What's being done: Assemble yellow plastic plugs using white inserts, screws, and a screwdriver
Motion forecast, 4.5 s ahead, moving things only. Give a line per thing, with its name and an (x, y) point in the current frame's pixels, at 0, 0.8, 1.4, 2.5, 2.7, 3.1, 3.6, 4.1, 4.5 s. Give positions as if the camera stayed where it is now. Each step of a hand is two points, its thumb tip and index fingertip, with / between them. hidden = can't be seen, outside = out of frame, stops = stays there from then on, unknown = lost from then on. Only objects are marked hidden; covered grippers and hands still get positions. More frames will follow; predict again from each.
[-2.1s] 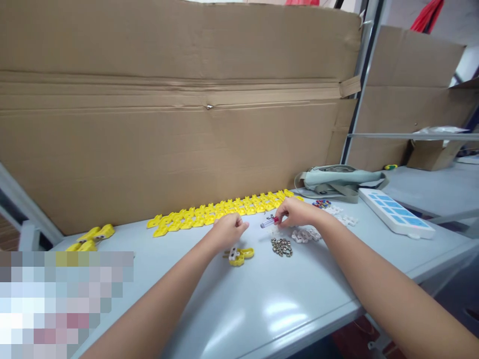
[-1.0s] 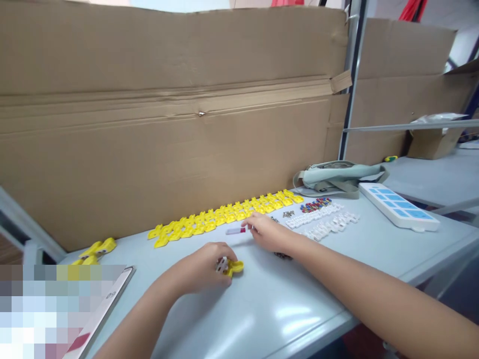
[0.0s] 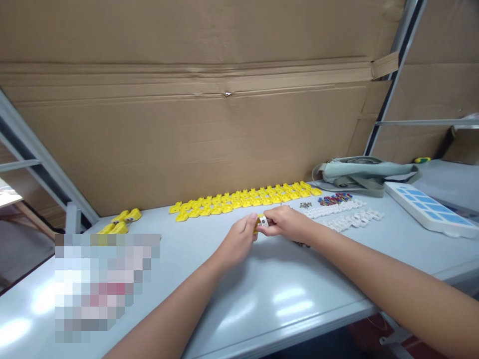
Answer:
yellow plastic plug housing: (257, 223) (255, 226) (261, 225) (256, 226) (238, 212) (165, 212) (167, 222) (173, 220) (173, 220)
white plug insert with metal pins: (263, 220) (262, 221) (266, 224) (268, 218) (276, 209) (277, 213) (277, 213) (275, 210) (268, 213)
left hand: (259, 212)/(255, 231) (256, 209)/(256, 233) (262, 219)/(258, 235) (256, 214)/(256, 227) (239, 199)/(236, 212) (173, 210)/(162, 208) (172, 214)/(162, 210) (178, 207)/(170, 204) (277, 223)/(268, 214)
right hand: (260, 228)/(274, 230) (259, 228)/(268, 228) (262, 231)/(273, 236) (260, 221)/(273, 226) (265, 212)/(280, 219) (267, 216)/(284, 221) (268, 217)/(286, 220) (266, 215)/(284, 218) (265, 221)/(268, 213)

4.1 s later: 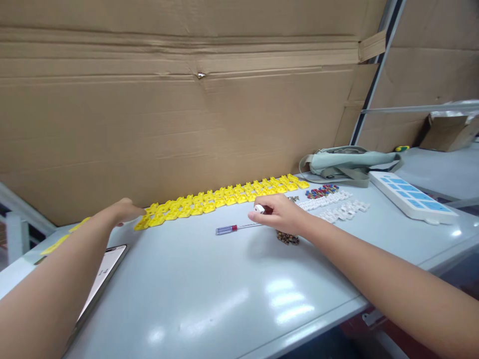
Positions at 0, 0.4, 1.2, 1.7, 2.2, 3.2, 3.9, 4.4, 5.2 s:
white plug insert with metal pins: (260, 208) (252, 213) (245, 214) (247, 218) (250, 222) (248, 219) (252, 224) (245, 223) (254, 222)
left hand: (151, 210)/(141, 208) (259, 226)/(251, 214) (243, 215)/(242, 209) (246, 217)/(247, 217) (254, 225)/(253, 227) (251, 220)/(249, 223) (257, 225)/(257, 222) (245, 229)/(250, 233) (252, 234)/(262, 231)
right hand: (249, 215)/(269, 217) (248, 222)/(251, 213) (249, 223)/(245, 215) (250, 228)/(241, 213) (252, 230)/(250, 227) (250, 229)/(239, 217) (255, 230)/(243, 222) (249, 227)/(246, 217) (255, 231)/(246, 228)

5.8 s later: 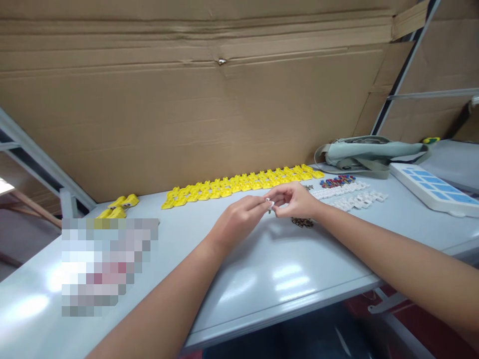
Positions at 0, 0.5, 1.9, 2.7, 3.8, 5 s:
left hand: (267, 213)/(274, 211) (269, 201)/(267, 212) (271, 208)/(268, 217) (270, 200)/(265, 211) (263, 202)/(260, 201) (266, 201)/(264, 209)
right hand: (276, 212)/(263, 205) (268, 208)/(258, 195) (263, 217)/(262, 208) (266, 211)/(260, 205) (268, 208)/(271, 194) (265, 210)/(259, 202)

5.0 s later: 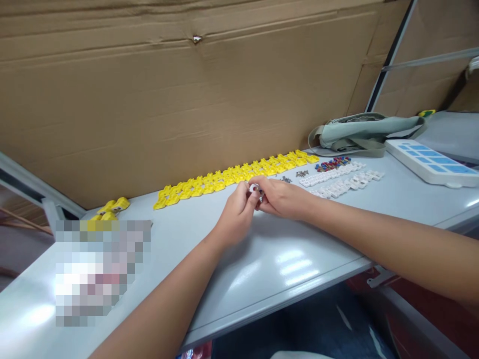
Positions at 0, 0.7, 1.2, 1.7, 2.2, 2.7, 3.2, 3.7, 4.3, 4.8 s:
white plug insert with metal pins: (255, 191) (253, 197) (258, 196) (256, 196) (257, 193) (257, 194) (261, 190) (257, 194) (261, 199) (261, 200)
left hand: (258, 192)/(257, 200) (254, 197)/(261, 198) (261, 201)/(261, 194) (257, 201)/(259, 196) (257, 201)/(258, 195) (255, 201)/(260, 198) (261, 193)/(258, 188) (267, 195)/(269, 194) (269, 202)/(271, 209) (262, 208)/(269, 207)
right hand: (259, 201)/(252, 193) (258, 207)/(253, 196) (263, 202)/(254, 195) (262, 205)/(251, 194) (264, 200)/(256, 187) (260, 200)/(255, 194) (267, 198)/(272, 193) (264, 199)/(257, 196) (267, 206)/(270, 205) (270, 203)/(259, 197)

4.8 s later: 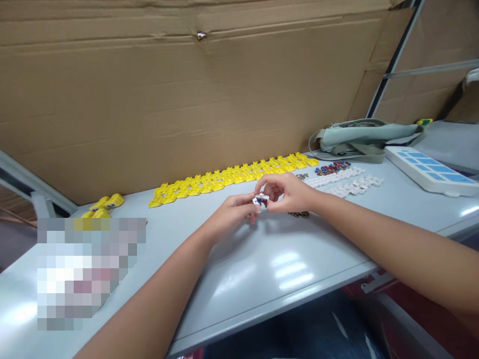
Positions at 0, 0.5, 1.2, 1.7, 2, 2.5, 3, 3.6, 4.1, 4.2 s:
white plug insert with metal pins: (260, 201) (258, 217) (255, 215) (257, 219) (257, 219) (257, 219) (250, 216) (254, 214) (257, 218) (257, 220)
white plastic insert cover: hidden (258, 205) (331, 145) (362, 166) (359, 166) hidden hidden hidden hidden hidden
left hand: (262, 210)/(268, 209) (244, 199)/(247, 195) (265, 220)/(263, 210) (266, 228)/(266, 216) (266, 227)/(266, 216) (252, 227)/(262, 211) (254, 228)/(254, 220) (258, 215)/(255, 214) (258, 219)/(254, 220) (258, 218)/(254, 221)
right hand: (270, 205)/(259, 198) (265, 209)/(254, 214) (331, 149)/(333, 151) (362, 165)/(362, 167) (360, 166)/(358, 168) (310, 166)/(304, 165) (260, 223)/(264, 224) (261, 215)/(266, 219) (266, 217)/(263, 222) (266, 216)/(264, 223)

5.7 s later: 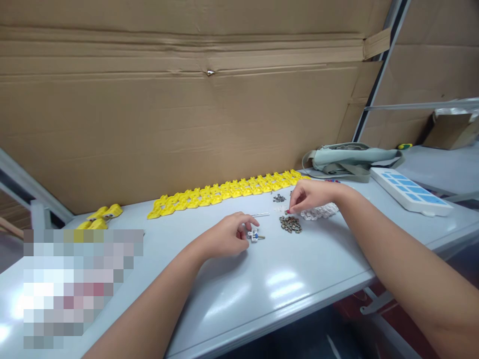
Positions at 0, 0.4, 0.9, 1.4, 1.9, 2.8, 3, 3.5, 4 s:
white plug insert with metal pins: (254, 235) (257, 235) (257, 235) (254, 234) (254, 235) (252, 236) (253, 237) (254, 238) (256, 225)
left hand: (244, 243)/(259, 231) (251, 232)/(262, 223) (248, 238)/(260, 230) (257, 242)/(256, 238) (256, 241)/(252, 244) (254, 240)/(249, 246) (256, 240)/(251, 243) (257, 246)/(254, 236) (256, 231)/(258, 230)

